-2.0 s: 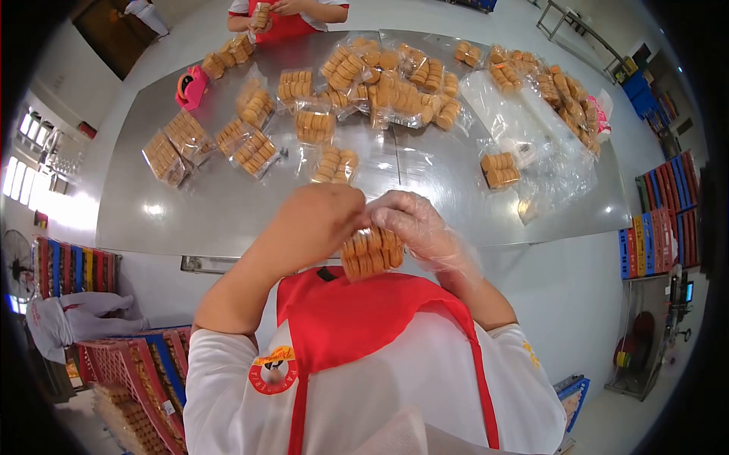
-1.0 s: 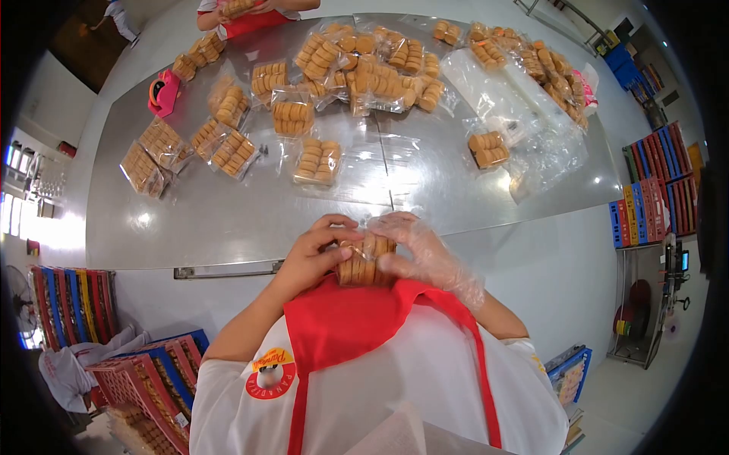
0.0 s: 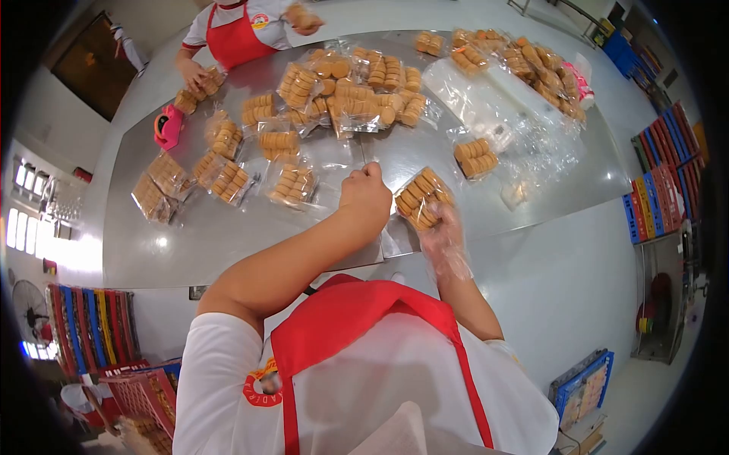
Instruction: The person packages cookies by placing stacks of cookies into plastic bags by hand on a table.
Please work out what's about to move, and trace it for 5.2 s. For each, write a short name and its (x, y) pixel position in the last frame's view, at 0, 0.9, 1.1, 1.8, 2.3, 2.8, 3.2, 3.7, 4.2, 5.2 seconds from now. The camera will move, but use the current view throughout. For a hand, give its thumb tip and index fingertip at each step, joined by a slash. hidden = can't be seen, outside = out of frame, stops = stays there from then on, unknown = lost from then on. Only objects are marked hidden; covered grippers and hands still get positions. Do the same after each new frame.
small clear pack of cookies: (423, 199) (336, 209) (317, 207) (288, 183) stops
small clear pack of cookies: (278, 144) (278, 144) (278, 144) (278, 144) (280, 144) (339, 232) (332, 266) (327, 270) (339, 282) (333, 291)
long clear bag with cookie packs: (318, 189) (327, 211) (325, 213) (304, 202) (297, 198) stops
left hand: (368, 206)/(368, 192) (401, 257)/(394, 225) (405, 267)/(395, 240) (379, 255)/(388, 227) (267, 128)/(267, 115) (309, 200)/(306, 195) (301, 243)/(309, 243) (309, 243)/(311, 243) (309, 249)/(311, 250) (325, 312)/(314, 274)
right hand: (433, 207)/(429, 176) (346, 216)/(342, 204) (336, 212)/(331, 207) (319, 193)/(313, 192) (409, 211)/(406, 206) (349, 210)/(349, 197) (325, 231)/(325, 234) (322, 235)/(320, 235) (342, 238)/(333, 231) (337, 273)/(330, 268)

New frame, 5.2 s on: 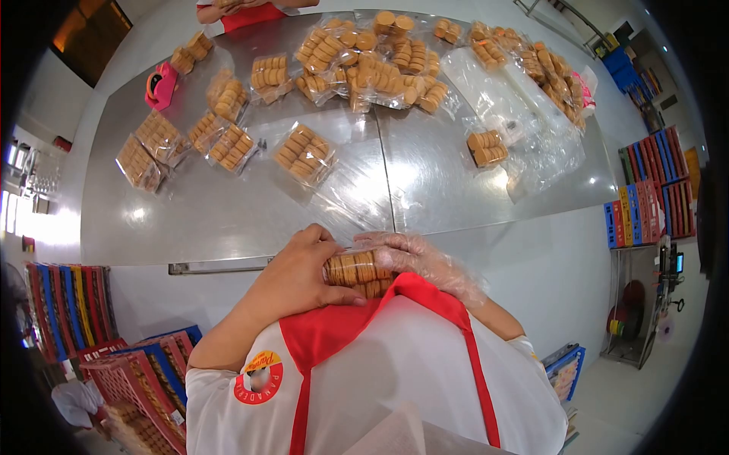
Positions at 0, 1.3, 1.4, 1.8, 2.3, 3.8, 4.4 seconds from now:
small clear pack of cookies: (359, 273) (471, 215) (467, 219) (452, 198) (406, 188) hidden (338, 164)
long clear bag with cookie packs: (326, 180) (326, 180) (341, 174) (334, 176) (343, 154) (337, 157) (336, 155)
left hand: (358, 296)/(343, 254) (416, 215)/(413, 202) (394, 221)/(402, 206) (350, 226)/(365, 204) (382, 186)/(403, 152) (354, 219)/(352, 207) (359, 240)/(364, 234)
right hand: (377, 255)/(360, 248) (484, 216)/(482, 189) (478, 220)/(478, 195) (459, 205)/(457, 168) (391, 196)/(399, 159) (341, 191)/(331, 156) (469, 157)/(496, 136)

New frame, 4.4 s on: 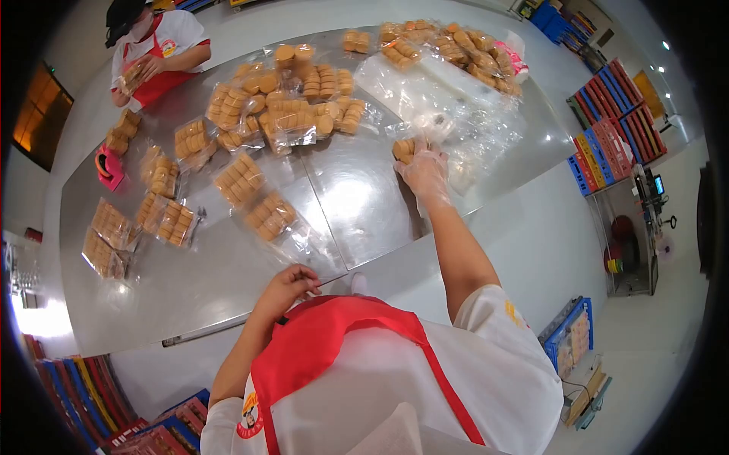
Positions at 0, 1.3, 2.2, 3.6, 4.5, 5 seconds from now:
small clear pack of cookies: (239, 180) (239, 180) (239, 180) (239, 180) (250, 199) (226, 215)
small clear pack of cookies: (410, 150) (297, 279) (315, 298) (324, 264) (293, 222) (261, 232)
long clear bag with cookie packs: (267, 212) (267, 212) (267, 212) (261, 211) (279, 216) (250, 229)
left hand: (310, 283)/(314, 275) (270, 262)/(271, 252) (286, 281)/(294, 272) (297, 267)/(302, 236) (330, 265)/(333, 238) (306, 275)/(287, 243)
right hand: (399, 168)/(422, 138) (303, 245)/(297, 239) (319, 268)/(309, 271) (326, 262)/(308, 250) (330, 228)/(314, 219) (306, 265)/(294, 250)

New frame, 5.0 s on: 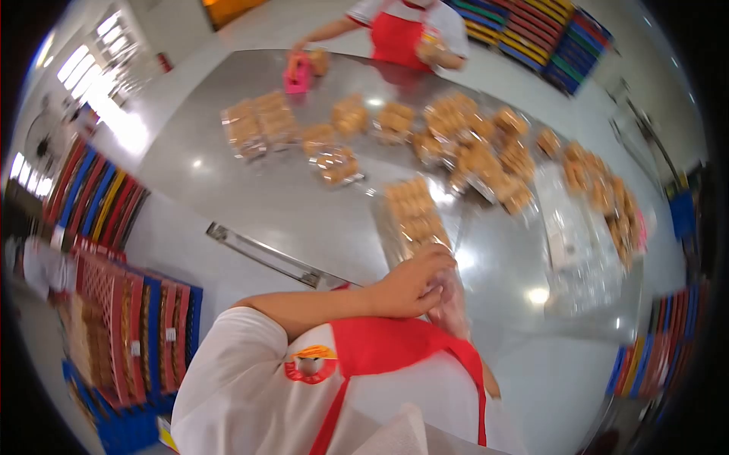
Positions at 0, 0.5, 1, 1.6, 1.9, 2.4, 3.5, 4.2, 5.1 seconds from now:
small clear pack of cookies: (409, 199) (387, 202) (193, 125) (219, 127) (219, 127) (219, 127) hidden hidden hidden
small clear pack of cookies: (423, 233) (403, 236) (209, 153) (221, 150) (221, 150) (221, 150) hidden hidden hidden
long clear bag with cookie packs: (418, 224) (394, 226) (205, 143) (219, 140) stops
long clear plastic bag: hidden hidden hidden (411, 183) (415, 185) (409, 193) (439, 217) (431, 245) (443, 225)
left hand: (437, 289)/(445, 257) (392, 228)/(397, 225) (197, 152)/(202, 146) (299, 136)/(297, 125) (418, 209)/(423, 192) (410, 205)/(408, 202) (435, 189)/(427, 201) (422, 248)/(421, 249) (428, 244)/(416, 249)
right hand: (441, 282)/(434, 265) (370, 291)/(366, 291) (437, 252)/(432, 256) (446, 241)/(442, 242) (457, 229)/(453, 228) (456, 228)/(454, 226) (455, 207)/(456, 204) (439, 230)/(435, 229) (434, 241)/(429, 248)

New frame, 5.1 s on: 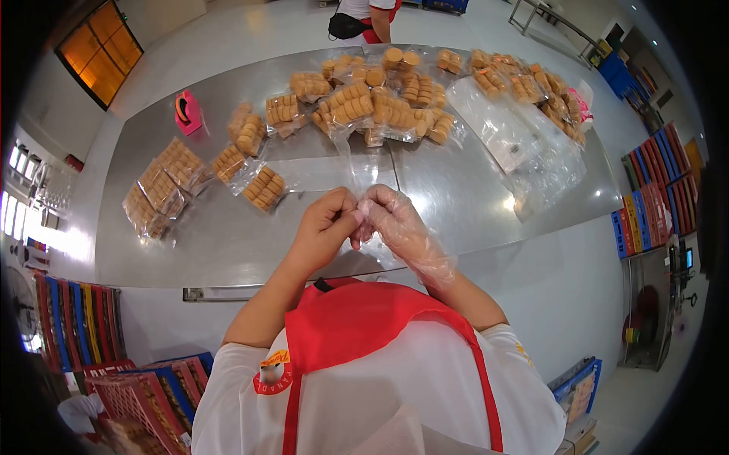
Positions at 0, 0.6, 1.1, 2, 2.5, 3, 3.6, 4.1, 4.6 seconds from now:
long clear plastic bag: (364, 188) (374, 202) (387, 187) (353, 218) (394, 228) (387, 223) (350, 197) (329, 168) (317, 166)
small clear pack of cookies: (263, 188) (263, 188) (263, 188) (263, 188) (263, 188) (263, 188) (263, 188) (266, 189) (264, 248)
left hand: (358, 212)/(349, 224) (342, 216)/(366, 193) (379, 221)/(423, 180) (278, 161)/(284, 168) (336, 190)/(337, 174) (333, 202)/(335, 187) (289, 189)/(285, 176) (263, 186)/(238, 192) (265, 244)/(240, 239)
right hand: (362, 208)/(361, 216) (399, 212)/(388, 190) (392, 219)/(369, 202) (374, 270)/(358, 189) (369, 256)/(361, 199) (369, 266)/(356, 213) (374, 248)/(373, 197) (344, 215)/(362, 169) (363, 191)/(363, 185)

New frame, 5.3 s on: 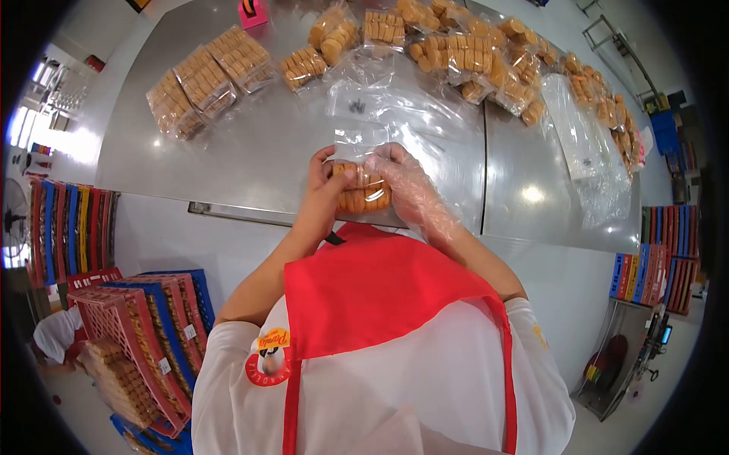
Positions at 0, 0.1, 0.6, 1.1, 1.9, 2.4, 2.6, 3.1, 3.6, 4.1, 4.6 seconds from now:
long clear plastic bag: (399, 102) (399, 102) (399, 102) (399, 102) (399, 102) (399, 102) (399, 102) (400, 101) (401, 82) (420, 79) (477, 126)
small clear pack of cookies: (361, 187) (360, 197) (361, 205) (365, 204) (376, 208) (411, 204) (466, 192) (511, 201) (553, 144) (516, 148) (512, 103)
left hand: (347, 166)/(342, 152) (345, 168)/(346, 161) (343, 169)/(342, 169) (349, 173)/(346, 172) (356, 196)/(366, 187) (420, 176)/(423, 175) (470, 163)/(466, 155) (471, 134)/(478, 128) (484, 119)/(495, 99) (506, 136)/(531, 98) (529, 239)/(543, 217)
right hand: (372, 157)/(370, 159) (372, 163)/(370, 165) (378, 168)/(373, 170) (380, 174)/(373, 172) (396, 188)/(383, 180) (411, 223)/(425, 155) (471, 204)/(472, 169) (528, 205)/(513, 185) (569, 167)/(563, 119) (509, 161)/(539, 118) (533, 112)/(521, 92)

